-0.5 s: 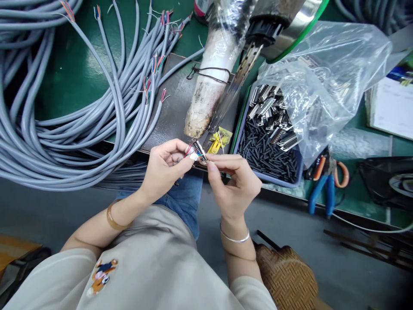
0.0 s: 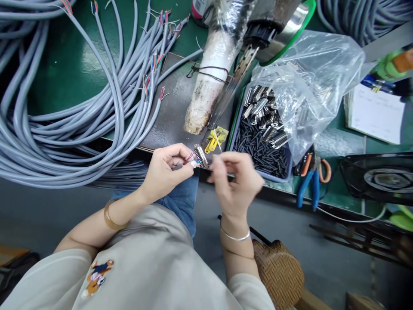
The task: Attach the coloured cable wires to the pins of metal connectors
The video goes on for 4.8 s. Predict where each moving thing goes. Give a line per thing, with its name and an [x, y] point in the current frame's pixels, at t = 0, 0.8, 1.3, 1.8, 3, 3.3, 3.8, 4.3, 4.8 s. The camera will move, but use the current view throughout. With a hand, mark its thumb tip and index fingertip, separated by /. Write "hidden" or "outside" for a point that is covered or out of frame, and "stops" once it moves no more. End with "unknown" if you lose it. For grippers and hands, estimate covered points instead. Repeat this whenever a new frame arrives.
grey cable with coloured wires: [187, 161] [187, 147] [187, 147] [187, 146] [184, 152] [184, 153] [186, 175] [187, 147] [188, 142]
metal multi-pin connector: [201, 157] [202, 144] [202, 145] [201, 144] [204, 145] [203, 147] [206, 171] [202, 154] [207, 145]
thin solder wire: [217, 140] hidden hidden hidden hidden [217, 137] [227, 131] [218, 134] [217, 133]
left hand: [198, 166]/[191, 167] [198, 152]/[191, 152] [204, 151]/[193, 150] [199, 150]/[192, 150] [200, 149]/[192, 153] [199, 153]/[191, 156] [200, 174]/[196, 176] [198, 152]/[189, 153] [199, 142]/[192, 146]
right hand: [217, 160]/[215, 162] [206, 157]/[206, 161] [205, 157]/[207, 160] [206, 156]/[207, 159] [204, 152]/[207, 160] [216, 155]/[217, 159] [209, 161]/[212, 167] [202, 156]/[207, 161] [208, 149]/[211, 154]

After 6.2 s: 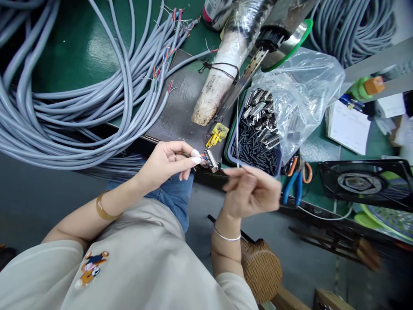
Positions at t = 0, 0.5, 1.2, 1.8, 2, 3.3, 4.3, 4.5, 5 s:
grey cable with coloured wires: [194, 158] [192, 159] [183, 156] [190, 151] [193, 148] [191, 144] stops
metal multi-pin connector: [211, 160] [206, 154] [199, 157] [206, 151] [206, 148] [203, 143] [210, 135] stops
thin solder wire: [237, 133] [234, 133] [246, 132] [235, 134] [229, 130] [223, 133] [223, 125] stops
left hand: [206, 162]/[197, 160] [202, 165]/[199, 164] [178, 160]/[179, 157] [198, 154]/[188, 155] [203, 152]/[193, 152] [202, 149]/[191, 150] [204, 139]/[198, 143] [203, 141]/[198, 145] [200, 140]/[199, 148]
right hand: [240, 174]/[238, 168] [205, 164]/[202, 160] [273, 169]/[287, 159] [214, 169]/[215, 172] [209, 160]/[209, 161] [204, 158]/[206, 161] [209, 147]/[211, 149] [207, 149]/[209, 153] [208, 146]/[209, 148]

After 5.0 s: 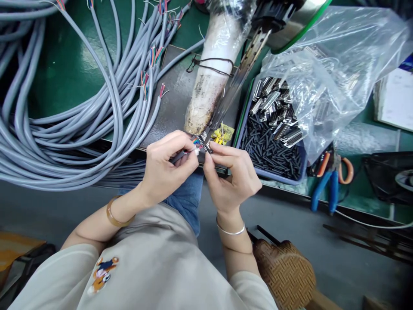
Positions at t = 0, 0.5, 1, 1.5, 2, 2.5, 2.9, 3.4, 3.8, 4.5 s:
grey cable with coloured wires: [183, 154] [182, 153] [182, 155] [181, 155] [186, 173] [173, 179] [189, 189] [187, 193] [183, 179] [185, 187]
metal multi-pin connector: [205, 145] [203, 146] [203, 145] [202, 145] [199, 160] [194, 167] [215, 187] [213, 191] [202, 171] [209, 174]
thin solder wire: [223, 133] [222, 133] [222, 134] [221, 134] [227, 133] [225, 149] [266, 122] [256, 103] [224, 147] [226, 148]
small black sleeve: hidden hidden hidden hidden hidden hidden hidden hidden [207, 180] [200, 188]
left hand: [194, 151]/[194, 160] [195, 152]/[192, 160] [194, 151]/[192, 160] [193, 153]/[193, 161] [193, 182]/[194, 168] [179, 189]/[173, 169] [188, 200]/[202, 199] [200, 199]/[198, 201] [192, 184]/[190, 182] [192, 195]/[197, 173]
right hand: [205, 156]/[205, 159] [203, 156]/[205, 163] [203, 155]/[204, 158] [202, 157]/[202, 161] [209, 167]/[208, 170] [182, 190]/[188, 193] [287, 168]/[270, 173] [278, 137]/[275, 138] [213, 180]/[208, 183] [199, 187]/[208, 190]

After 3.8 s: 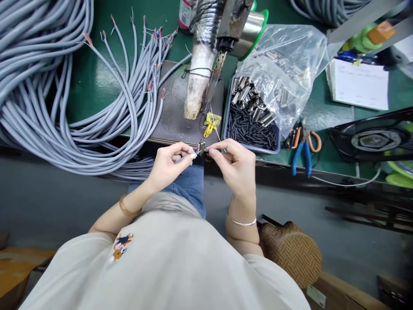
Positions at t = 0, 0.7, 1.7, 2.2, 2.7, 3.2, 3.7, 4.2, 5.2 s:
grey cable with coloured wires: [189, 155] [191, 160] [190, 153] [195, 158] [187, 150] [185, 145] [185, 135] stops
metal multi-pin connector: [202, 146] [207, 147] [197, 146] [206, 154] [199, 146] [197, 136] [200, 127] stops
small black sleeve: [206, 151] [202, 158] hidden hidden hidden hidden hidden hidden hidden
left hand: [196, 157]/[194, 157] [197, 163]/[198, 148] [192, 163]/[198, 164] [195, 165]/[203, 168] [197, 151]/[190, 154] [194, 143]/[192, 146] [193, 133]/[193, 136] stops
right hand: [210, 149]/[207, 153] [201, 155]/[208, 159] [207, 149]/[199, 145] [202, 151]/[197, 146] [206, 152]/[200, 140] [209, 145]/[210, 145] [205, 137]/[208, 141] [204, 134]/[207, 136] [202, 133]/[204, 137]

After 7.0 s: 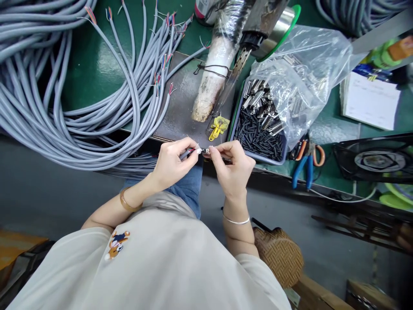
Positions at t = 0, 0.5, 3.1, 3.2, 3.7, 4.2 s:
thin solder wire: hidden hidden hidden [251, 139] [255, 137] [240, 131]
grey cable with coloured wires: [168, 96] [168, 96] [168, 96] [168, 96] [207, 146] [178, 159]
left hand: [197, 151]/[198, 155] [194, 152]/[192, 156] [189, 155]/[191, 155] [179, 127]/[179, 126] [201, 155]/[202, 152] [182, 156]/[181, 157]

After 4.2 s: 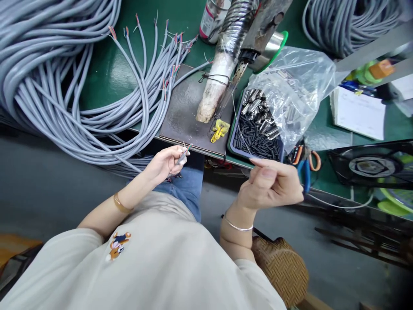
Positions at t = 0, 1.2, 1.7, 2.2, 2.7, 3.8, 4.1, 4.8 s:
thin solder wire: [240, 129] [226, 123] [227, 119] [226, 123] stops
grey cable with coloured wires: [182, 157] [198, 152] [200, 151] [200, 151] [200, 151] [200, 153] stops
left hand: [186, 153]/[184, 155] [205, 156]/[203, 151] [209, 154]/[199, 149] [207, 159]/[200, 152] [207, 157]/[199, 150] [208, 158]/[199, 152] [210, 159]/[200, 156] [209, 159]/[201, 156]
right hand: [263, 165]/[249, 158] [211, 151]/[209, 155] stops

